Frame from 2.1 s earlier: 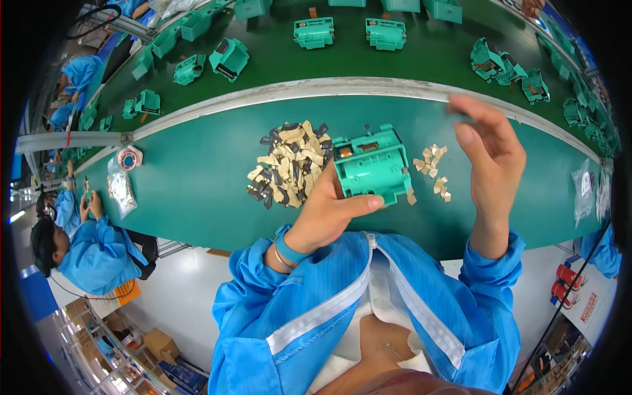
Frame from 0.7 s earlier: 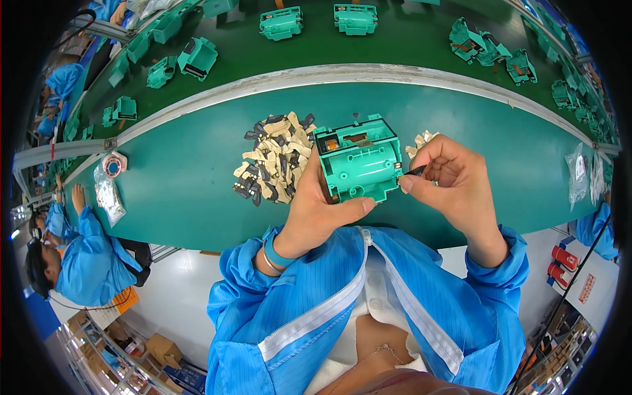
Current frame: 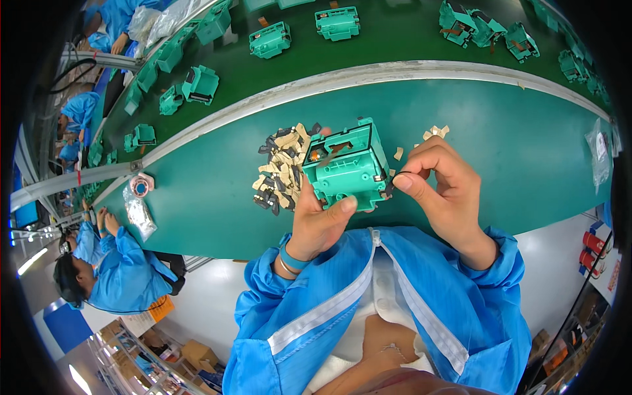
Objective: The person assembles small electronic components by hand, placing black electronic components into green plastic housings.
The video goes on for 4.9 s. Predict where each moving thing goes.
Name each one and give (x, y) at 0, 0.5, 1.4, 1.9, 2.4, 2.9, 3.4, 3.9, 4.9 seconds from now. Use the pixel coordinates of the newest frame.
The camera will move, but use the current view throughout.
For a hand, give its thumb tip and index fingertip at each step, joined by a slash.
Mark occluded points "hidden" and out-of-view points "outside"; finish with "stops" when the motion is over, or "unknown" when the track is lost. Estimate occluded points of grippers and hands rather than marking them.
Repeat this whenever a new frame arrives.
green plastic housing: (348, 168) (373, 160) (376, 158) (364, 142) (373, 25) stops
small black flexible component: (394, 179) (381, 189) (372, 185) hidden hidden hidden hidden hidden hidden
small black flexible component: hidden hidden hidden hidden (360, 167) (379, 180) (372, 180) (381, 183) (404, 171)
left hand: (354, 197)/(347, 152) (343, 187)/(343, 138) (343, 188)/(352, 148) (377, 182)/(321, 128) (356, 177)/(357, 162) (369, 181)/(371, 173) (358, 187)/(365, 167) (372, 186)/(374, 174) (394, 182)/(397, 174)
right hand: (396, 180)/(403, 175) (391, 182)/(402, 179) (409, 157)/(419, 133) (391, 152)/(390, 130) (399, 36)/(409, 30) (390, 168)/(384, 174) (378, 181)/(376, 182) (380, 185)/(381, 177) (417, 181)/(409, 171)

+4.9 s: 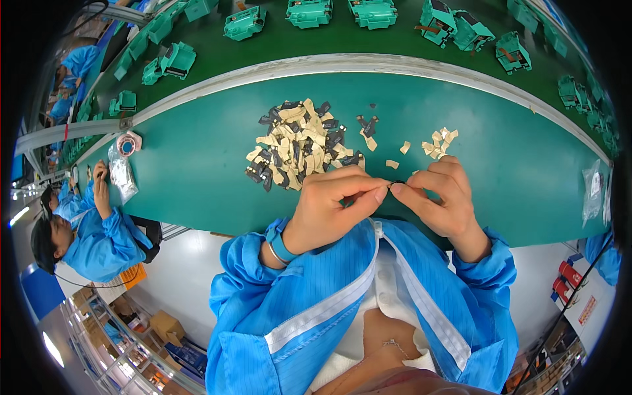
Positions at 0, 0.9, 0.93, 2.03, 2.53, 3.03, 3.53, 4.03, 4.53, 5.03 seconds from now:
green plastic housing: (471, 32) (471, 32) (471, 32) (377, 135) stops
small black flexible component: (393, 184) hidden hidden (427, 170) (412, 165) (414, 163) (414, 163) (417, 165) (418, 160) (416, 157)
left hand: (380, 193)/(384, 185) (391, 174)/(392, 174) (396, 172)/(396, 173) (390, 171)/(369, 118) (385, 171)/(349, 113) (383, 173)/(339, 114) (386, 171)/(339, 113) (387, 168)/(348, 116) (388, 170)/(345, 120) (390, 166)/(360, 120)
right hand: (405, 195)/(398, 186) (461, 123)/(497, 99) (477, 91)/(522, 67) (428, 176)/(437, 167) (406, 168)/(416, 159) (405, 167)/(416, 159) (404, 168)/(416, 157) (406, 169)/(418, 159) (407, 166)/(421, 146) (405, 165)/(433, 116)

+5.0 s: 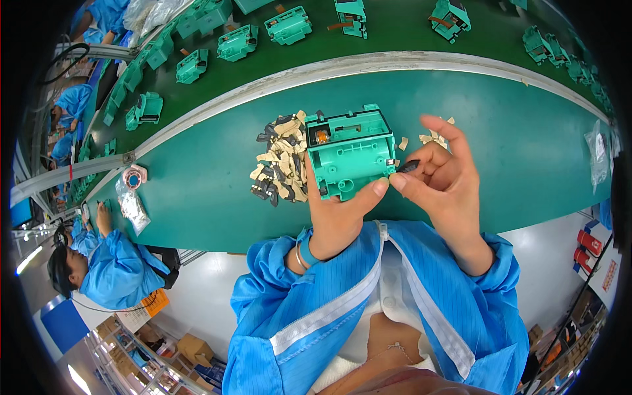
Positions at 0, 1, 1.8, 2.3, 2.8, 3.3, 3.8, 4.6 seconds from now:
green plastic housing: (352, 153) (381, 145) (391, 148) (398, 145) (376, 127) (351, 11) (322, 9) (322, 9)
small black flexible component: (408, 167) (383, 174) (377, 181) (378, 180) (389, 159) hidden hidden hidden
small black flexible component: hidden hidden hidden hidden hidden (369, 122) (365, 121) (375, 151)
left hand: (381, 180)/(344, 135) (359, 181)/(365, 146) (349, 184)/(367, 151) (350, 191)/(369, 153) (375, 171)/(351, 126) (327, 161)/(312, 133) (351, 154)/(349, 146) (363, 160)/(362, 151)
right hand: (395, 178)/(421, 118) (389, 175)/(400, 169) (385, 177)/(399, 176) (388, 168)/(389, 161) (383, 163)/(381, 146) (373, 15)/(369, 26) (368, 125)/(368, 113) (376, 157)/(369, 134)

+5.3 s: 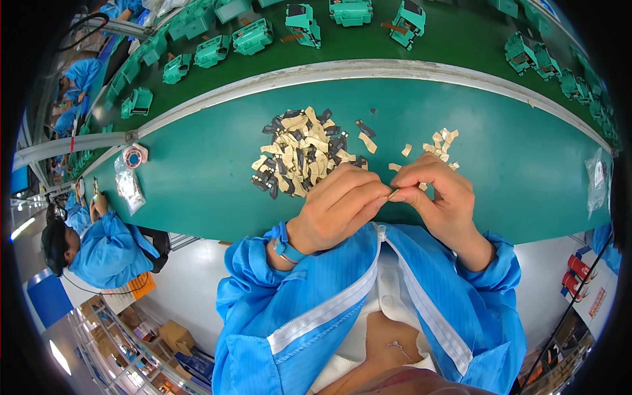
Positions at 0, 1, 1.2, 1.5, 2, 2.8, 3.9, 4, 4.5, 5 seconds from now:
green plastic housing: (519, 52) (519, 52) (519, 52) (519, 52) (519, 52) (457, 127) (376, 138) (375, 138) (382, 135) (386, 138)
small black flexible component: (392, 193) (410, 180) (410, 181) (409, 179) (456, 155) hidden (429, 160) stops
left hand: (379, 197)/(383, 185) (394, 190)/(396, 180) (397, 184)/(400, 184) (394, 174)/(399, 184) (408, 165)/(405, 160) (414, 175)/(395, 111) (395, 175)/(359, 125) (394, 175)/(356, 125) (399, 175)/(356, 126) (401, 173)/(367, 128)
right hand: (392, 192)/(397, 180) (415, 192)/(412, 182) (416, 191)/(414, 184) (420, 190)/(419, 184) (457, 158)/(459, 154) (458, 123)/(438, 46) (419, 168)/(429, 150) (418, 166)/(429, 150) (419, 165)/(431, 148) (420, 167)/(430, 144)

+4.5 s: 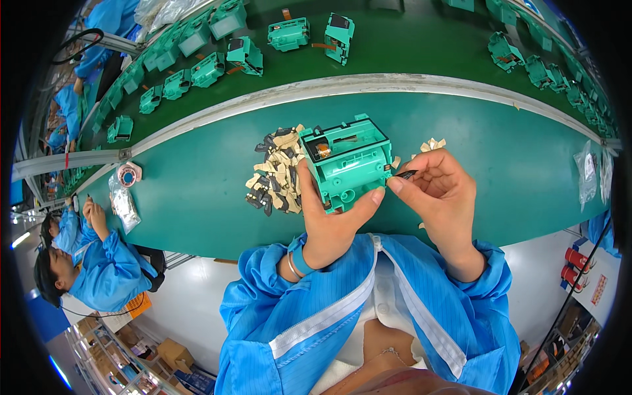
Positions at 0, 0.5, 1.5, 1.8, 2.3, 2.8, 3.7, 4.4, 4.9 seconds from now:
green plastic housing: (348, 163) (354, 163) (377, 163) (404, 163) (414, 153) (415, 147) (408, 134) (425, 33) (425, 33)
small black flexible component: (404, 176) (403, 172) (396, 186) (399, 188) (396, 184) (396, 180) hidden hidden hidden
left hand: (376, 192)/(335, 148) (378, 189)/(346, 149) (376, 192)/(368, 154) (377, 194)/(374, 152) (370, 191)/(378, 157) (372, 186)/(377, 153) (392, 168)/(375, 136) (365, 168)/(364, 158) (355, 152)/(355, 143)
right hand: (394, 181)/(405, 164) (395, 183)/(405, 160) (404, 186)/(417, 181) (407, 188)/(420, 184) (404, 183)/(417, 179) (403, 179)/(416, 176) (403, 163)/(403, 146) (428, 63)/(425, 56) (403, 178)/(394, 151)

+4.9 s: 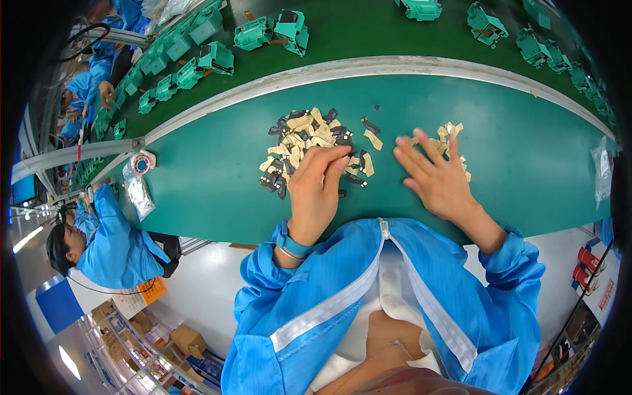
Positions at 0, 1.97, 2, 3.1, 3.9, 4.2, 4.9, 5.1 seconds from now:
green plastic housing: (486, 24) (486, 24) (486, 24) (486, 24) (486, 24) (434, 5) (367, 112) (353, 110)
small black flexible component: hidden (394, 176) (394, 174) (398, 158) (460, 23) outside (442, 86) (421, 136)
beige backing paper: hidden (396, 177) (396, 175) hidden (386, 147) (411, 145) hidden hidden
left hand: (341, 160)/(342, 149) (380, 183)/(384, 166) (382, 183)/(386, 166) (391, 168)/(393, 156) (379, 148)/(384, 145) (407, 153)/(399, 148) (390, 147)/(373, 107) (385, 147)/(361, 107)
right hand: (406, 188)/(395, 157) (395, 176)/(395, 165) (396, 175)/(396, 164) (412, 165)/(409, 153) (445, 139)/(442, 134) (438, 20)/(470, 6) (453, 82)/(467, 51) (427, 140)/(435, 128)

